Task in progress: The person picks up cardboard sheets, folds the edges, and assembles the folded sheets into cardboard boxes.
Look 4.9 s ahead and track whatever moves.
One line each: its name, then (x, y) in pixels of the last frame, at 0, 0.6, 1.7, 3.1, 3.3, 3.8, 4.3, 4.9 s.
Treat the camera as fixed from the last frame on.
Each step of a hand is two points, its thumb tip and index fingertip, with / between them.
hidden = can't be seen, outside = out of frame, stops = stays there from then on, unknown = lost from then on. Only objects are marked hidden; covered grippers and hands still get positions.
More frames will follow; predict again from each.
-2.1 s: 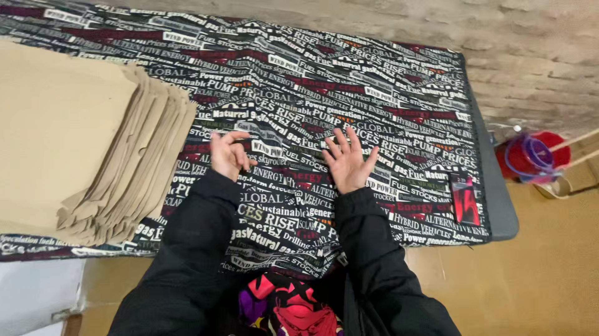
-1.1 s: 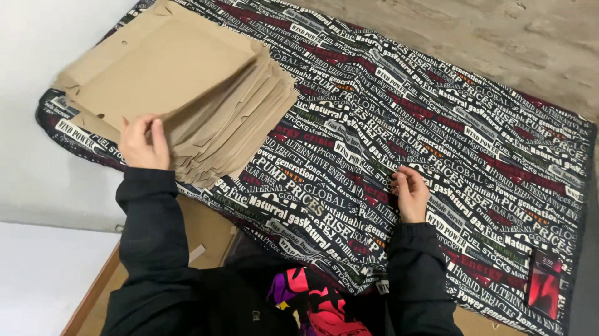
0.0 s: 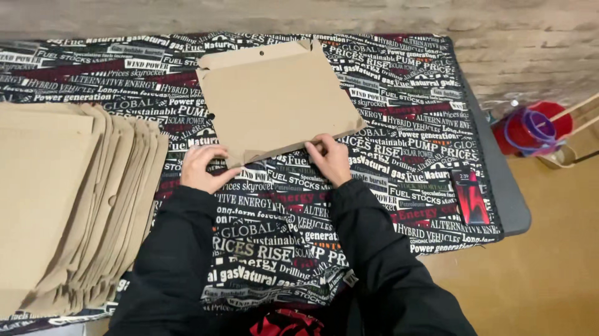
cardboard sheet (box base): (278, 103) (276, 102) (235, 100) (267, 117) (265, 118) (265, 112) stops
left hand: (242, 168)/(226, 152) (244, 167)/(242, 164) (273, 179)/(267, 164) (258, 192)/(249, 193) (255, 194)/(247, 193) (252, 181)/(246, 178) (250, 182)/(246, 176) (229, 177)/(227, 172)
right hand: (306, 144)/(311, 141) (299, 157)/(300, 154) (297, 166)/(289, 152) (349, 128)/(361, 123) (350, 133)/(356, 125) (354, 135)/(354, 127) (350, 129)/(351, 124) (342, 138)/(343, 133)

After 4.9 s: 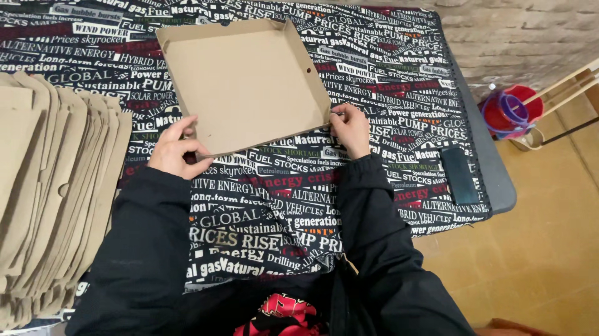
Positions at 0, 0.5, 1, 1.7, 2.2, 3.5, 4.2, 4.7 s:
cardboard sheet (box base): (244, 86) (245, 86) (236, 91) (255, 128) (250, 128) (307, 74) (354, 75) (358, 68)
cardboard sheet (box lid): (13, 163) (13, 163) (13, 163) (13, 163) (13, 163) (13, 163) outside outside
left hand: (210, 160)/(208, 154) (204, 155)/(203, 153) (171, 150)/(169, 146) (160, 158)/(157, 155) (161, 159)/(158, 155) (219, 152)/(210, 128) outside outside
right hand: (333, 116)/(334, 111) (327, 113)/(326, 111) (328, 108)/(325, 115) (353, 107)/(354, 111) (348, 103)/(338, 102) (316, 134)/(314, 128) (343, 108)/(342, 96) (304, 121)/(303, 109)

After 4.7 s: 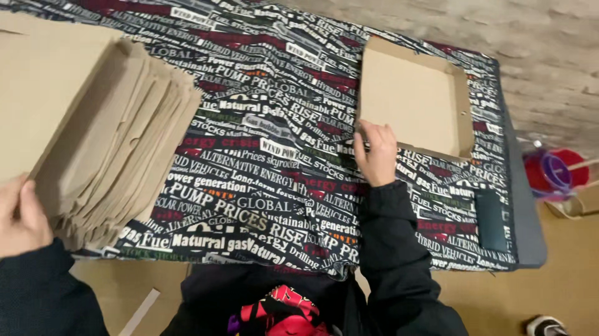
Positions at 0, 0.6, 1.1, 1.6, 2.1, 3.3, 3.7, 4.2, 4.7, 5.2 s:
cardboard sheet (box lid): (33, 107) (233, 115) (238, 120) (241, 115) (258, 164) (238, 198) (245, 199) (263, 193) (265, 198) (267, 198)
left hand: (34, 180)/(41, 177) (232, 203)/(232, 199) (212, 210)/(210, 210) (220, 201)/(215, 200) (178, 237)/(178, 238) (146, 275)/(146, 274) (158, 276)/(158, 277) (179, 269)/(177, 269) (191, 136)/(194, 127) (219, 110)/(222, 111)
right hand: (356, 135)/(358, 124) (303, 166)/(304, 155) (301, 163)/(307, 161) (299, 169)/(301, 165) (353, 128)/(357, 118) (331, 141)/(329, 136) (331, 139)/(326, 136) (338, 131)/(326, 127) (352, 126)/(338, 129) (344, 130)/(339, 134)

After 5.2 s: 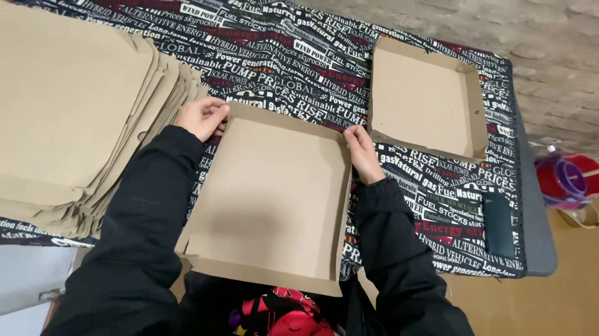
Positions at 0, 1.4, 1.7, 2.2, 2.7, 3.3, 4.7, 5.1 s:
cardboard sheet (box base): (428, 100) (428, 100) (428, 100) (428, 100) (428, 100) (403, 97) (369, 113) (367, 124)
cardboard sheet (box lid): (271, 196) (273, 190) (268, 192) (279, 143) (315, 105) (576, 125) (379, 104) (373, 114)
left hand: (226, 107)/(229, 108) (220, 102)/(228, 98) (225, 105)/(232, 101) (191, 86)/(198, 80) (191, 75)/(218, 76) (370, 140)/(370, 134) (308, 149)/(295, 102) (311, 129)/(296, 116)
right hand: (350, 129)/(345, 133) (364, 121)/(351, 122) (355, 124)/(338, 121) (360, 134)/(350, 127) (396, 143)/(392, 122) (524, 176)/(575, 177) (383, 174)/(375, 158) (429, 157)/(453, 152)

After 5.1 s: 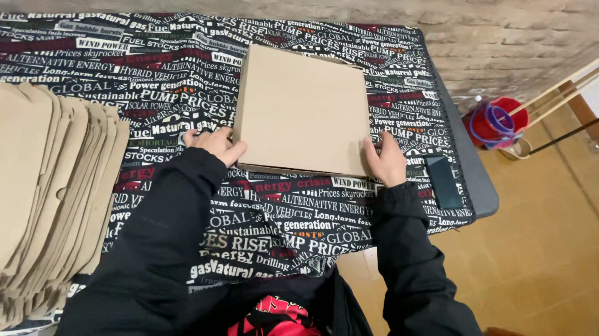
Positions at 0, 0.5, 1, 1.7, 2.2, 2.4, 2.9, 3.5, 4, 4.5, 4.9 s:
cardboard sheet (box lid): (302, 110) (301, 110) (298, 110) (297, 113) (300, 108) (298, 114) (303, 114) (325, 72) (340, 62) stops
left hand: (245, 139)/(230, 129) (264, 65)/(249, 78) (253, 48)/(242, 53) (250, 54)/(246, 48) (256, 43)/(250, 41) (259, 51)/(250, 46) (281, 159)/(285, 119) (300, 126)/(307, 101) (305, 115)/(285, 92) (304, 115)/(291, 101) (302, 110)/(295, 93)
right hand: (365, 137)/(384, 128) (355, 129)/(368, 130) (356, 122)/(366, 122) (359, 122)/(363, 117) (369, 118)/(373, 106) (366, 119)/(368, 109) (359, 124)/(363, 111) (385, 110)/(390, 100) (354, 122)/(363, 100) (348, 127)/(358, 102) (348, 128)/(358, 104)

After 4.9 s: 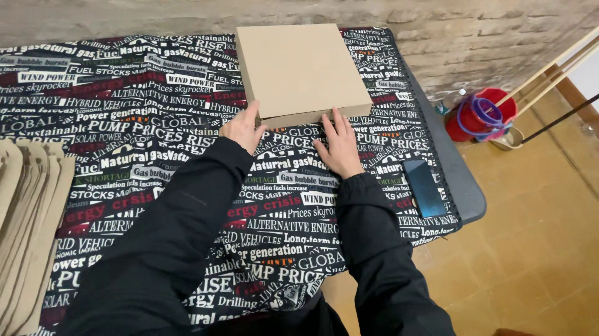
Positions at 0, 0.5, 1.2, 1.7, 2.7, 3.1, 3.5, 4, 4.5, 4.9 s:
cardboard sheet (box lid): (301, 72) (311, 60) stops
cardboard sheet: hidden hidden outside outside (100, 99) (174, 129) (176, 126) (181, 129) (187, 128) (185, 121)
left hand: (265, 129)/(254, 111) (279, 111)/(275, 102) (245, 153)/(239, 128) outside (105, 215)/(113, 208) (149, 265)/(129, 219) (146, 221)/(144, 220) (163, 223)/(151, 210) (128, 209)/(123, 209) (125, 208)/(120, 211)
right hand: (315, 143)/(323, 116) (318, 140)/(322, 118) (317, 139)/(320, 123) (313, 142)/(315, 128) (201, 201)/(190, 161) (187, 190)/(185, 183) (180, 196)/(176, 187) (176, 205)/(169, 196) (243, 133)/(263, 124) (262, 141)/(263, 116)

